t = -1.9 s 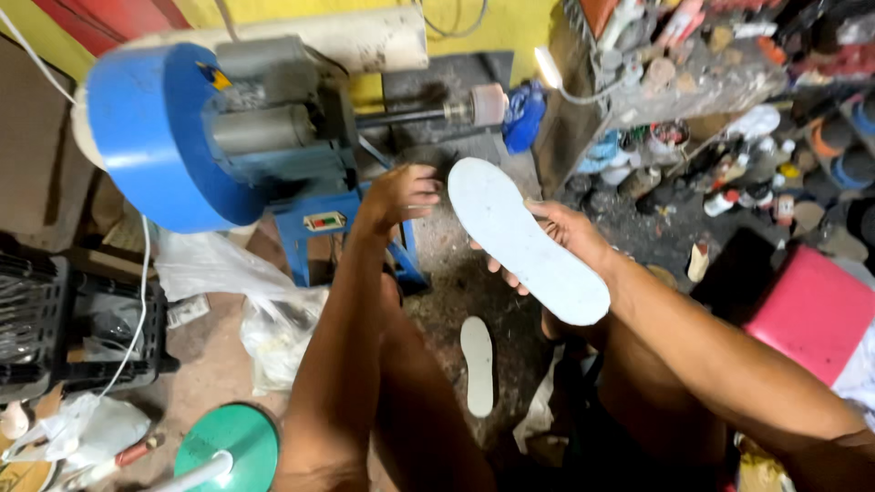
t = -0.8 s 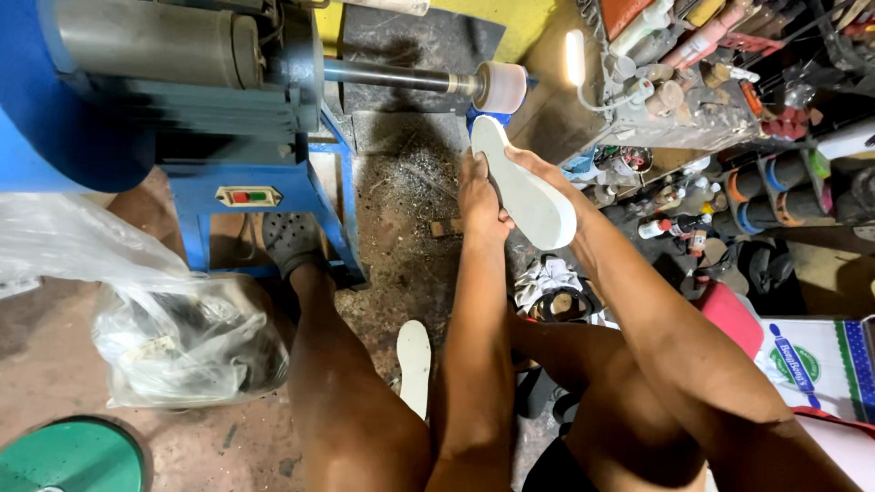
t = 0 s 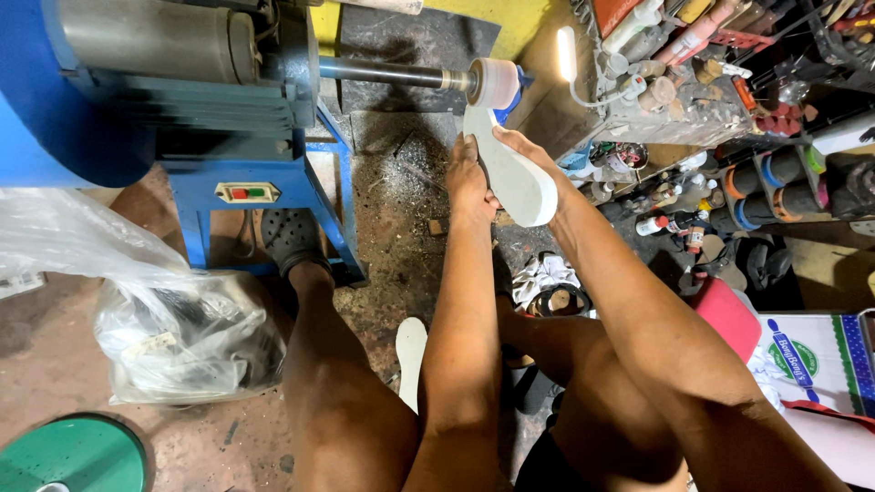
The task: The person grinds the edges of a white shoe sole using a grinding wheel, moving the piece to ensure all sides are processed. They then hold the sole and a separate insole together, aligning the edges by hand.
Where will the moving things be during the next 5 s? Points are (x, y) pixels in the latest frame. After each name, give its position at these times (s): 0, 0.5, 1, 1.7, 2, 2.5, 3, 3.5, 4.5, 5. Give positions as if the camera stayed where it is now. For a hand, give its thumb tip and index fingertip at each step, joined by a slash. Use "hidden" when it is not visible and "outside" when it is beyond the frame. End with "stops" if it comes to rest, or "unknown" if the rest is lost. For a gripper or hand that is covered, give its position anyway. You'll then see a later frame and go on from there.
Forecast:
white shoe sole: (505, 165) (512, 164) (519, 164) (530, 181) (522, 188) (513, 154) (517, 150) (516, 159) (522, 176) (526, 188)
left hand: (466, 137)/(469, 127) (472, 137)/(475, 127) (480, 136)/(481, 127) (491, 147)/(476, 130) (482, 155)/(475, 137) (482, 121)/(483, 118) (486, 110)/(489, 111) (490, 123)/(483, 116) (498, 140)/(483, 126) (550, 156)/(472, 134)
right hand: (501, 125)/(486, 138) (507, 129)/(495, 138) (514, 130)/(501, 141) (540, 152)/(511, 175) (525, 163)/(499, 183) (507, 126)/(490, 129) (512, 112)/(495, 119) (511, 124)/(496, 133) (519, 146)/(504, 156) (539, 177)/(513, 179)

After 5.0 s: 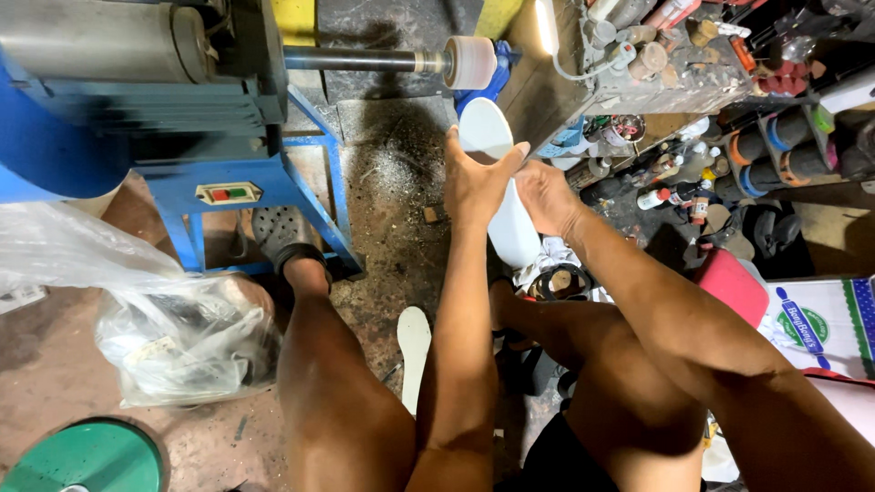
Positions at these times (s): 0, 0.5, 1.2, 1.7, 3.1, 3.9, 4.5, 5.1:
white shoe sole: (502, 183) (492, 182) (491, 183) (489, 167) (491, 181) (493, 188) (489, 172) (492, 180)
left hand: (525, 151)/(446, 128) (491, 141)/(445, 126) (495, 146)/(439, 130) (493, 133)/(440, 118) (501, 160)/(454, 119) (503, 167)/(451, 128) (490, 135)/(450, 116) (499, 152)/(453, 122)
right hand: (516, 172)/(489, 174) (506, 137)/(474, 130) (476, 131)/(455, 144) (471, 114)/(457, 123) (480, 136)/(465, 126) (500, 137)/(479, 143) (480, 118)/(460, 133) (490, 131)/(472, 131)

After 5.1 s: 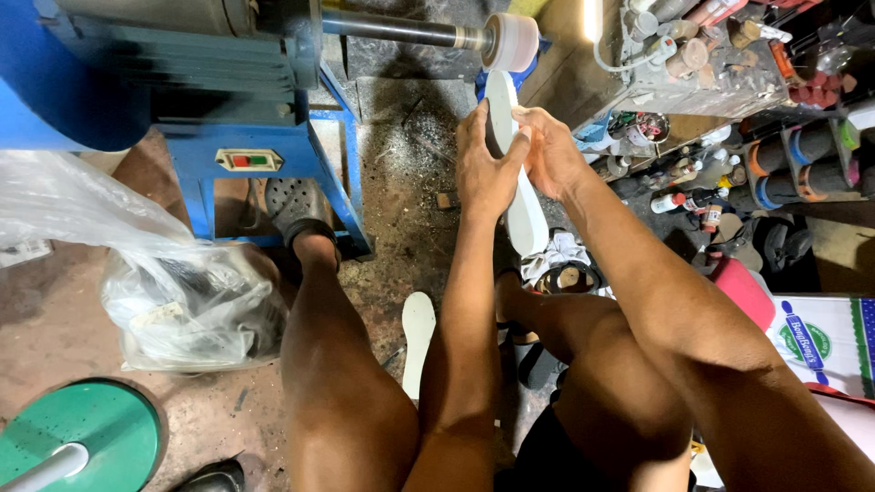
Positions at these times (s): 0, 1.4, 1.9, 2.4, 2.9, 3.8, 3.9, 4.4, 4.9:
white shoe sole: (517, 164) (517, 166) (516, 164) (516, 165) (517, 167) (514, 162) (514, 160) (514, 149) (521, 142)
left hand: (528, 136)/(481, 101) (538, 154)/(484, 102) (528, 129)/(481, 100) (529, 137)/(484, 100) (533, 143)/(488, 101) (524, 131)/(483, 100) (522, 128)/(483, 100) (521, 107)/(481, 91) (519, 89)/(484, 93)
right hand: (520, 113)/(499, 112) (541, 108)/(496, 120) (517, 104)/(498, 109) (521, 108)/(505, 110) (524, 113)/(502, 108) (515, 102)/(500, 111) (513, 97)/(497, 107) (512, 91)/(489, 108) (508, 82)/(486, 100)

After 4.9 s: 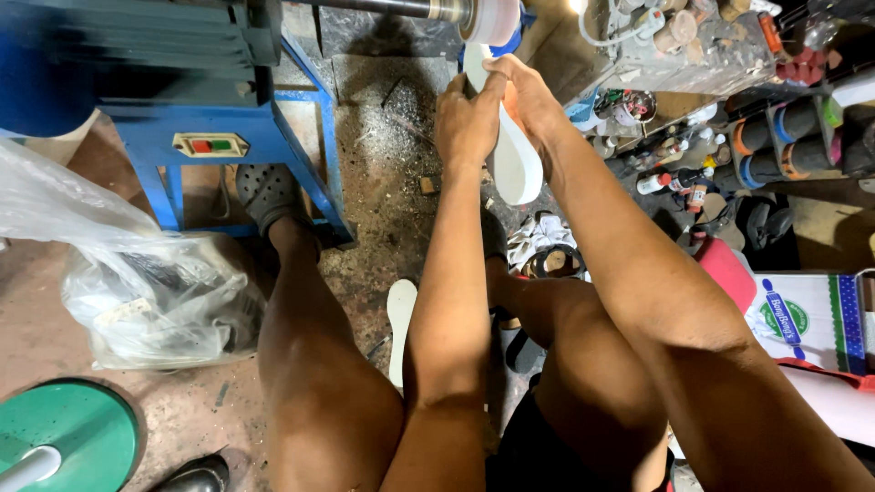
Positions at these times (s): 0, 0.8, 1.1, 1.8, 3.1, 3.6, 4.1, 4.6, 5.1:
white shoe sole: (503, 124) (503, 137) (503, 144) (504, 152) (494, 145) (497, 147) (502, 145) (498, 150) (487, 145)
left hand: (500, 68)/(464, 72) (508, 88)/(461, 72) (513, 105)/(468, 82) (525, 137)/(467, 86) (510, 120)/(463, 81) (513, 127)/(469, 78) (520, 132)/(474, 77) (522, 143)/(469, 85) (504, 116)/(461, 80)
right hand: (488, 60)/(466, 80) (497, 78)/(472, 96) (505, 94)/(488, 98) (522, 88)/(484, 95) (497, 75)/(479, 86) (505, 84)/(482, 86) (515, 87)/(492, 84) (524, 85)/(489, 89) (497, 78)/(472, 82)

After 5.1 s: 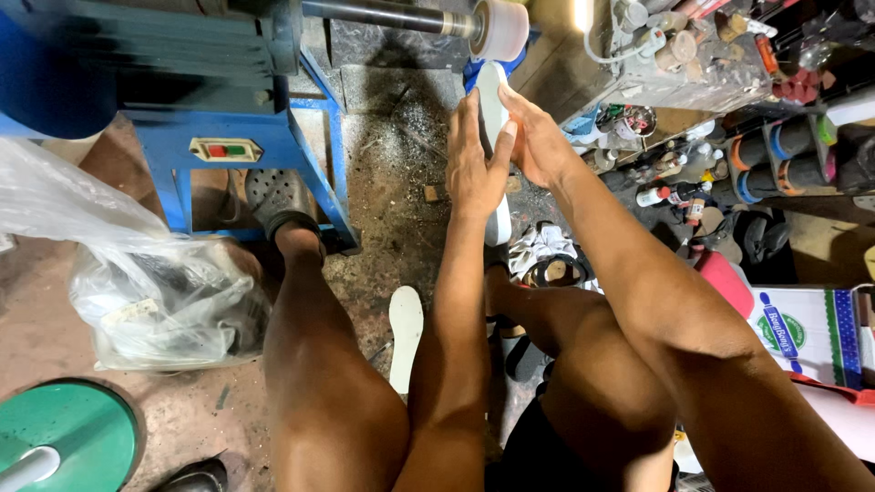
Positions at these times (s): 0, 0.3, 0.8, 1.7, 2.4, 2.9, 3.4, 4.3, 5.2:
white shoe sole: (495, 153) (493, 149) (497, 151) (503, 153) (505, 158) (504, 157) (505, 157) (506, 155) (512, 151)
left hand: (512, 125)/(470, 90) (510, 121)/(469, 86) (517, 127)/(477, 84) (532, 150)/(471, 99) (518, 115)/(473, 91) (520, 119)/(477, 89) (525, 126)/(481, 90) (524, 131)/(483, 90) (530, 144)/(494, 86)
right hand: (506, 88)/(481, 92) (504, 85)/(480, 89) (513, 89)/(489, 84) (532, 104)/(493, 103) (507, 86)/(488, 95) (512, 90)/(491, 91) (516, 96)/(495, 92) (519, 100)/(496, 86) (550, 107)/(517, 106)

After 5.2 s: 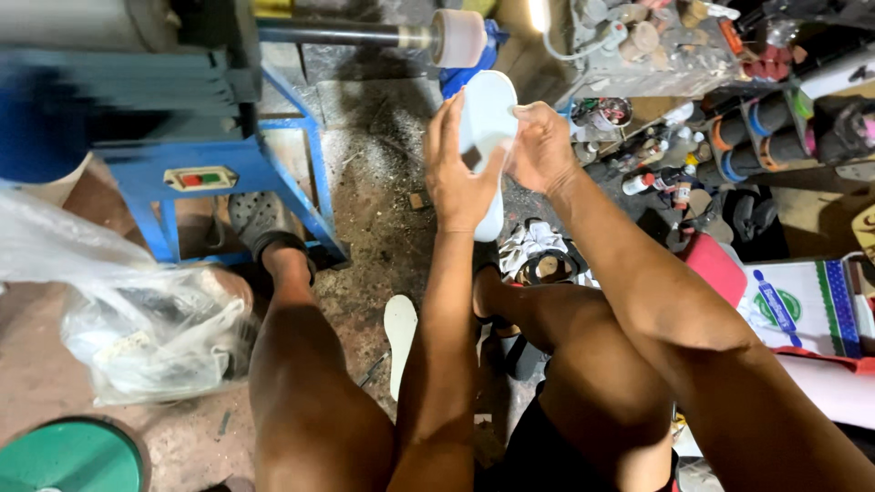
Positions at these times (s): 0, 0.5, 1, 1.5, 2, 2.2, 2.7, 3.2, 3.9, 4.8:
white shoe sole: (487, 153) (492, 157) (478, 164) (472, 161) (467, 147) (471, 142) (473, 128) (467, 116) (470, 123) (475, 143)
left hand: (503, 145)/(461, 91) (483, 130)/(462, 93) (476, 133)/(452, 101) (479, 140)/(452, 102) (470, 116)/(440, 90) (475, 126)/(444, 89) (447, 107)/(448, 82) (441, 86)/(442, 66) (446, 97)/(441, 76) (458, 131)/(448, 95)
right hand: (521, 107)/(489, 108) (522, 108)/(489, 112) (484, 118)/(476, 118) (477, 109)/(465, 121) (471, 103)/(467, 110) (470, 96)/(464, 103) (471, 104)/(460, 114) (468, 77)/(457, 93) (471, 90)/(458, 99) (478, 125)/(459, 114)

